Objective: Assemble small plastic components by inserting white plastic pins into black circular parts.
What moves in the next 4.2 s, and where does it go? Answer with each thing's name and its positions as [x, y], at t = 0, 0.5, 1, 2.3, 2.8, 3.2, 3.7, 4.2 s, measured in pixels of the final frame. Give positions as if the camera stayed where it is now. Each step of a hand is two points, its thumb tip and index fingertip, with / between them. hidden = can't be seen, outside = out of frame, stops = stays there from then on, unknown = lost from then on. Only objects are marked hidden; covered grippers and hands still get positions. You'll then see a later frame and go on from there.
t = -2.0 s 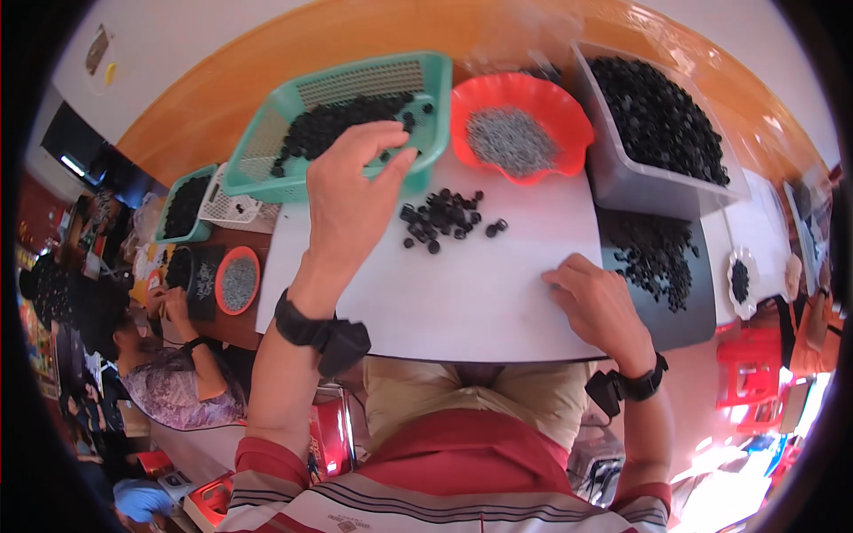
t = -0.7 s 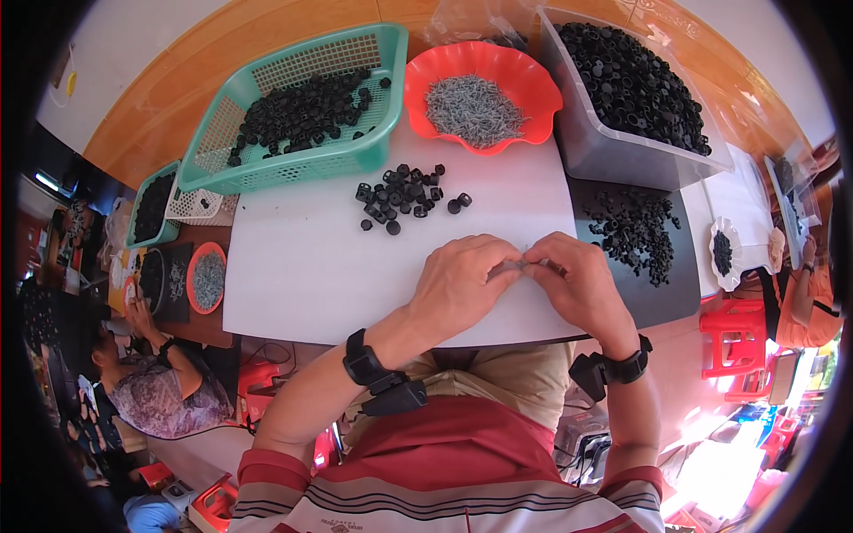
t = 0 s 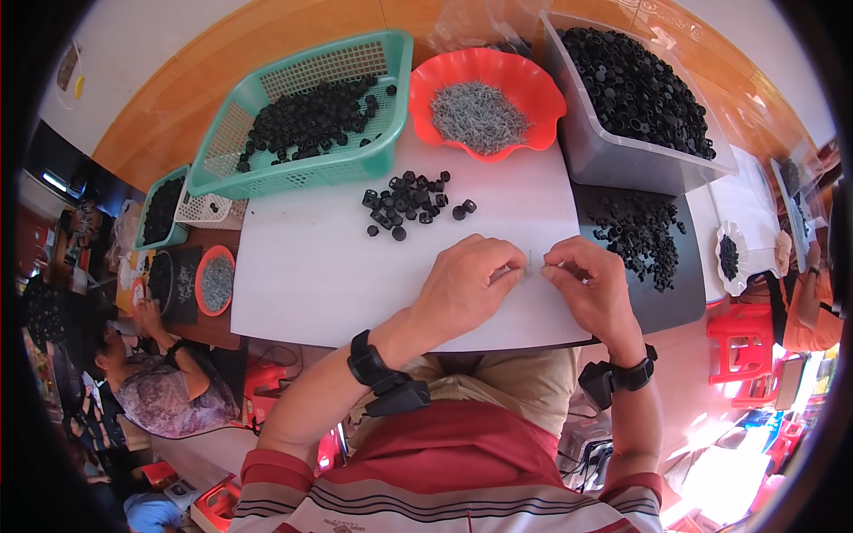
small grey-white plastic pin: [544, 268] [553, 271] hidden [516, 296] [515, 302] [512, 310] hidden hidden
left hand: [517, 274]/[517, 264] [456, 195]/[451, 181] [449, 184]/[448, 174] [506, 317]/[505, 278] [506, 320]/[506, 283] [504, 322]/[505, 290] [501, 306]/[514, 282] [496, 293]/[509, 279]

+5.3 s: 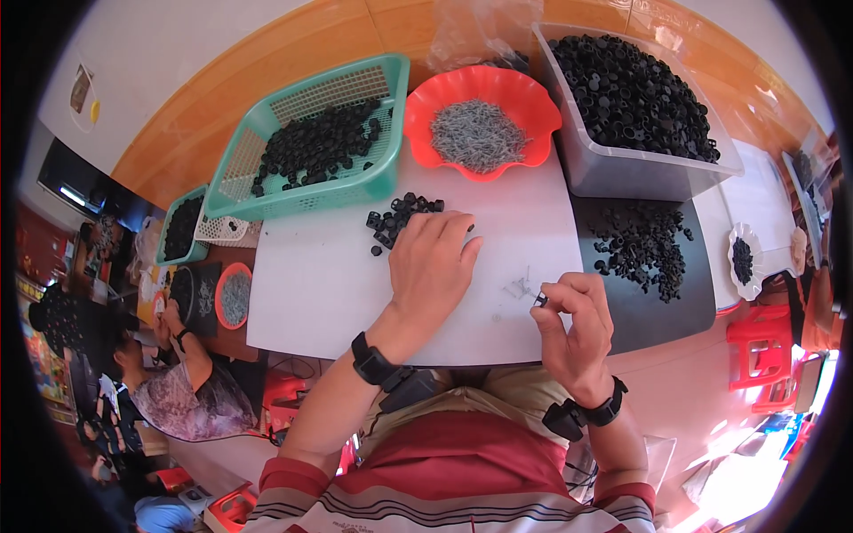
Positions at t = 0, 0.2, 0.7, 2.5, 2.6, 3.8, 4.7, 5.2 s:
small black circular insert: [541, 300] [546, 302] [532, 302] [512, 313] [512, 313] [513, 315] [515, 320] [499, 324]
black round plastic cap: [471, 228] [472, 229] [482, 267] [504, 308] [504, 308] [508, 310] [513, 317] [497, 321]
left hand: [474, 243]/[469, 220] [470, 238]/[469, 221] [478, 280]/[487, 256] unknown
right hand: [530, 305]/[545, 287] [535, 309]/[549, 290] [522, 310]/[536, 289] [505, 323]/[514, 300] [506, 323]/[515, 299] [507, 325]/[515, 302] [510, 328]/[521, 318] [514, 331]/[523, 322]

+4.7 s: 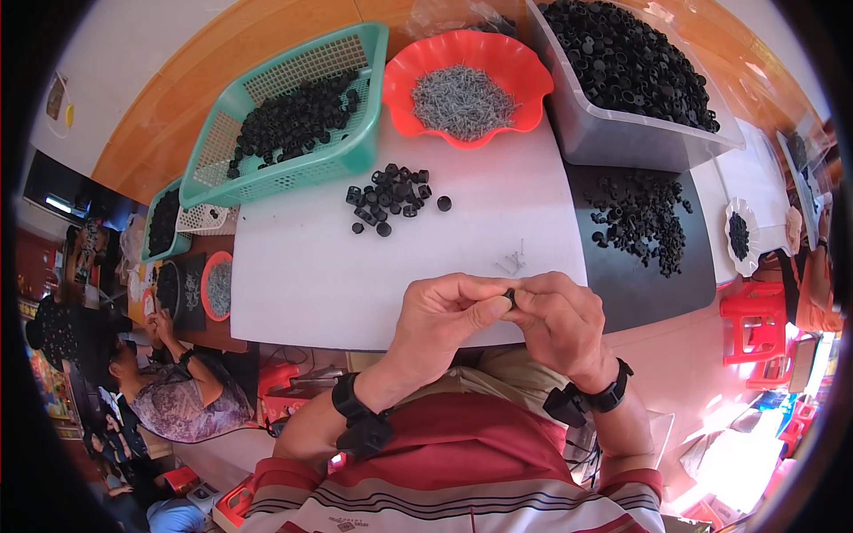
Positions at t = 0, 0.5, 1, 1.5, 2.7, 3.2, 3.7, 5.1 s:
small black circular insert: [512, 298] [494, 303] [456, 278] [445, 267] hidden hidden hidden hidden
black round plastic cap: [509, 296] [492, 300] [453, 275] [442, 264] hidden hidden hidden hidden
small grey-white plastic pin: hidden hidden hidden hidden [511, 271] [512, 281] [507, 299] [479, 285]
left hand: [499, 308]/[507, 292] [483, 308]/[485, 294] [446, 284]/[445, 273] [437, 276]/[434, 262] [298, 107]/[293, 97] [397, 219]/[395, 204] [401, 212]/[404, 210] [454, 286]/[466, 269]
right hand: [506, 307]/[518, 297] [510, 310]/[521, 300] [522, 271]/[508, 260] [522, 277]/[519, 274] [527, 287]/[519, 277] [526, 296]/[516, 286] [516, 306]/[511, 299] [483, 304]/[479, 288]

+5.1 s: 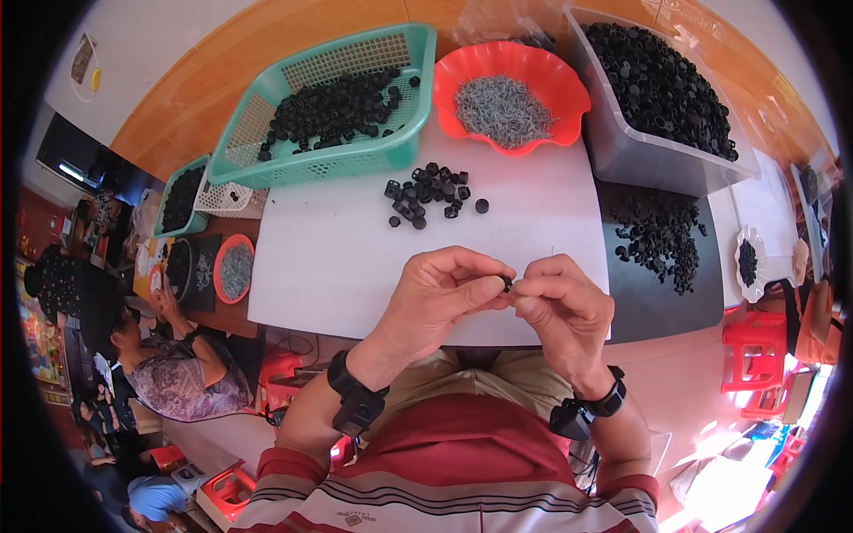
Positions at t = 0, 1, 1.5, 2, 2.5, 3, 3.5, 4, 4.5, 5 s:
small grey-white plastic pin: [514, 284] [514, 286] [521, 284] [527, 283] [534, 281] [535, 279] [523, 278] [519, 288] [508, 286] hidden
small black circular insert: [507, 282] [514, 291] [517, 289] [519, 286] [543, 286] [544, 283] [534, 282] [528, 286] [516, 290] [512, 291]
black round plastic cap: hidden hidden hidden hidden hidden [475, 242] [490, 271] [507, 288] [498, 281] [503, 286]
left hand: [491, 283]/[503, 268] [499, 293]/[509, 276] [497, 289]/[517, 270] [500, 287]/[512, 270] [454, 224]/[450, 207] [469, 252]/[473, 235] [491, 283]/[489, 266] [490, 281]/[507, 276] [477, 273]/[492, 264] [481, 275]/[495, 273]
right hand: [515, 303]/[515, 286] [511, 307]/[514, 273] [512, 303]/[518, 276] [516, 296]/[526, 276] [536, 293]/[550, 275] [538, 291]/[551, 271] [528, 291]/[540, 270] [523, 295]/[532, 273] [513, 300]/[522, 278] [507, 301]/[513, 277]

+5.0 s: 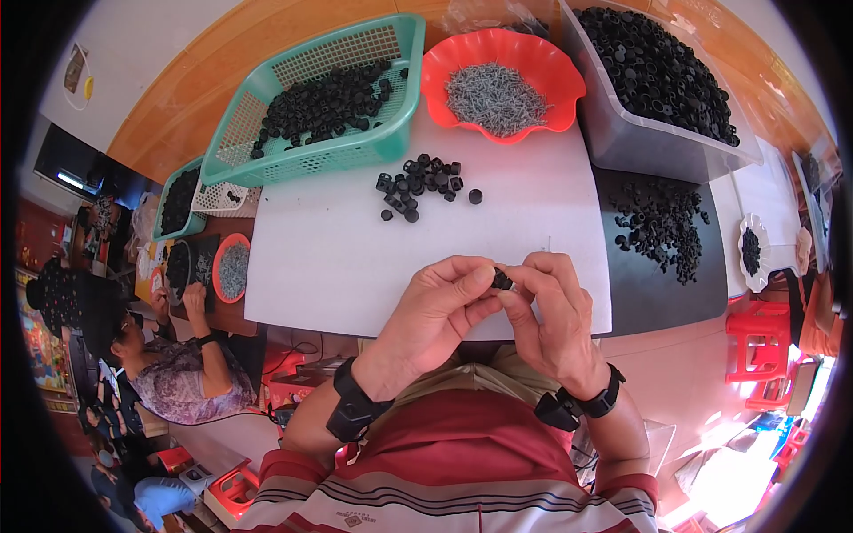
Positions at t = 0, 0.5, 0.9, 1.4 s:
left hand: [475, 268]/[490, 265] [480, 275]/[498, 269] [487, 280]/[501, 274] [497, 293]/[507, 281]

